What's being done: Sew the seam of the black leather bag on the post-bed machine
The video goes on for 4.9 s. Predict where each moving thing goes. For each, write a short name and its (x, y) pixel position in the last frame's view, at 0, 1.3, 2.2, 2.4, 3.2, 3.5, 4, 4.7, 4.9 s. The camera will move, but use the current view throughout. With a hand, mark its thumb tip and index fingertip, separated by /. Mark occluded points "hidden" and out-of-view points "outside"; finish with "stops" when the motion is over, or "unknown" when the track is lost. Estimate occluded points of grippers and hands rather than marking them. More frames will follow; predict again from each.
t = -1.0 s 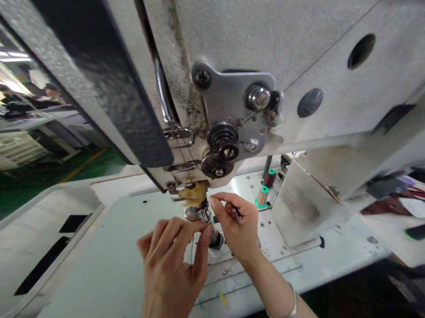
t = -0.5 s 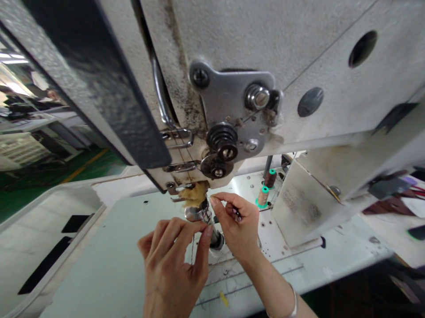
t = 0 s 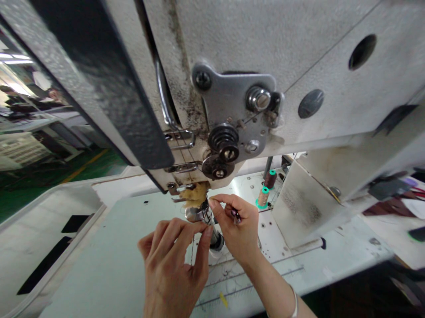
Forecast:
thin dark sewing thread: (209, 213) (210, 213) (209, 213) (210, 213) (210, 212) (210, 212) (209, 212) (207, 205) (207, 205)
left hand: (206, 231)/(206, 232) (208, 231)/(208, 232) (207, 231)/(207, 232) (207, 230)/(206, 231) (209, 231)/(207, 233) (208, 232)/(207, 234) (209, 231)/(207, 233) (185, 218)/(187, 212) (197, 206)/(198, 200)

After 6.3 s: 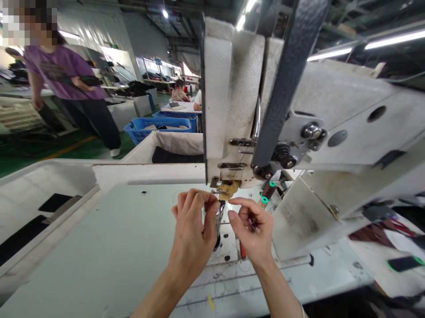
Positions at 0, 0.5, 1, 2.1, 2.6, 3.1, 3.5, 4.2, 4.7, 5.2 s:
purple-handled thread snips: (254, 225) (257, 232) (279, 231) (255, 218) (250, 215) (249, 216) stops
thin dark sewing thread: (224, 203) (228, 215) (247, 219) (231, 212) (228, 207) stops
left hand: (216, 204)/(216, 205) (218, 218)/(221, 217) (230, 237)/(243, 223) (228, 232)/(235, 229) (223, 223)/(230, 217) stops
right hand: (232, 212)/(230, 205) (236, 220)/(233, 223) (253, 217)/(250, 219) (232, 204)/(229, 205) stops

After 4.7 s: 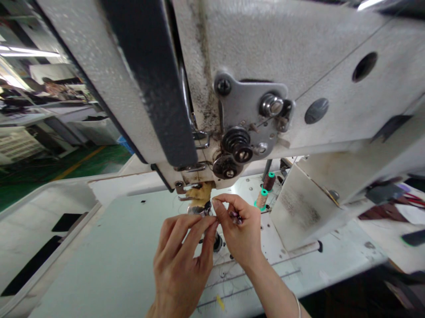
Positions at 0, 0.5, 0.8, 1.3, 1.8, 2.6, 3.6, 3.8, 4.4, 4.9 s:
left hand: (211, 226)/(216, 222) (212, 225)/(217, 223) (212, 226)/(216, 223) (212, 226)/(216, 223) (212, 228)/(217, 224) (212, 226)/(218, 223) (212, 226)/(217, 224) (212, 226)/(218, 222) (212, 227)/(216, 223) (195, 244)/(200, 236)

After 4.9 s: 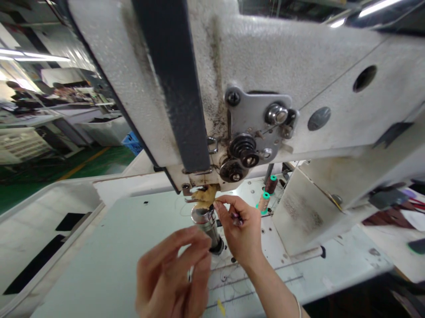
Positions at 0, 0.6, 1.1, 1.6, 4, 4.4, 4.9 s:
purple-handled thread snips: (237, 219) (238, 218) (241, 226) (256, 255) outside hidden (267, 259)
thin dark sewing thread: (213, 206) (213, 206) (210, 207) (221, 228) outside outside (226, 240)
left hand: (199, 245)/(204, 237) (205, 206)/(203, 205) (198, 212)/(200, 213) (205, 236)/(210, 236) outside outside/(154, 291) (213, 255)/(217, 249)
right hand: (218, 205)/(215, 206) (218, 205)/(215, 206) (219, 214)/(217, 208) (228, 239)/(230, 233) outside outside (232, 237)/(238, 237)

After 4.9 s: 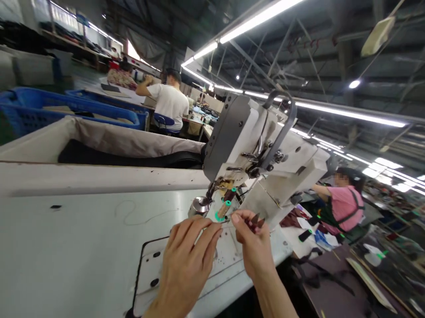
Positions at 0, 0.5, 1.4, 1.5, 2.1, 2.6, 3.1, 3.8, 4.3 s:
purple-handled thread snips: (255, 224) (234, 206) (227, 209) stops
thin dark sewing thread: (227, 220) (214, 203) (209, 204) stops
left hand: (215, 233)/(221, 226) (204, 217)/(210, 209) (201, 219)/(210, 210) stops
right hand: (235, 215)/(232, 219) (219, 198)/(217, 200) (214, 200)/(210, 203) stops

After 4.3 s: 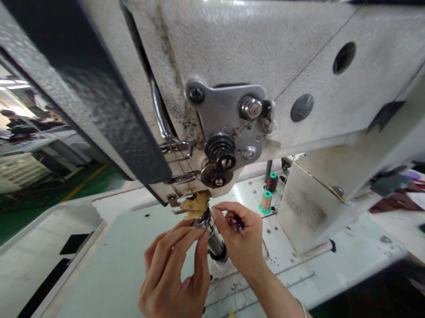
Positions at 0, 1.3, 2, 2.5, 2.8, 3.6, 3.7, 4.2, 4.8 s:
purple-handled thread snips: (236, 223) (233, 221) (253, 217) (256, 233) (231, 272) (252, 229) (251, 228) (248, 228) (243, 225)
thin dark sewing thread: (209, 219) (207, 213) (202, 212) (198, 233) (186, 252) (210, 220) (210, 219) (209, 216) (208, 214)
left hand: (203, 240)/(204, 233) (204, 217)/(199, 211) (173, 227)/(176, 222) (174, 248)/(177, 251) (178, 260)/(182, 239) (189, 217)/(191, 216) (188, 214)/(189, 214) (191, 213)/(189, 217) (192, 216)/(192, 220)
right hand: (216, 213)/(213, 217) (215, 213)/(211, 216) (221, 215)/(227, 207) (224, 226)/(231, 217) (178, 295)/(191, 251) (222, 223)/(225, 221) (222, 224)/(225, 221) (217, 226)/(220, 225) (214, 220)/(219, 212)

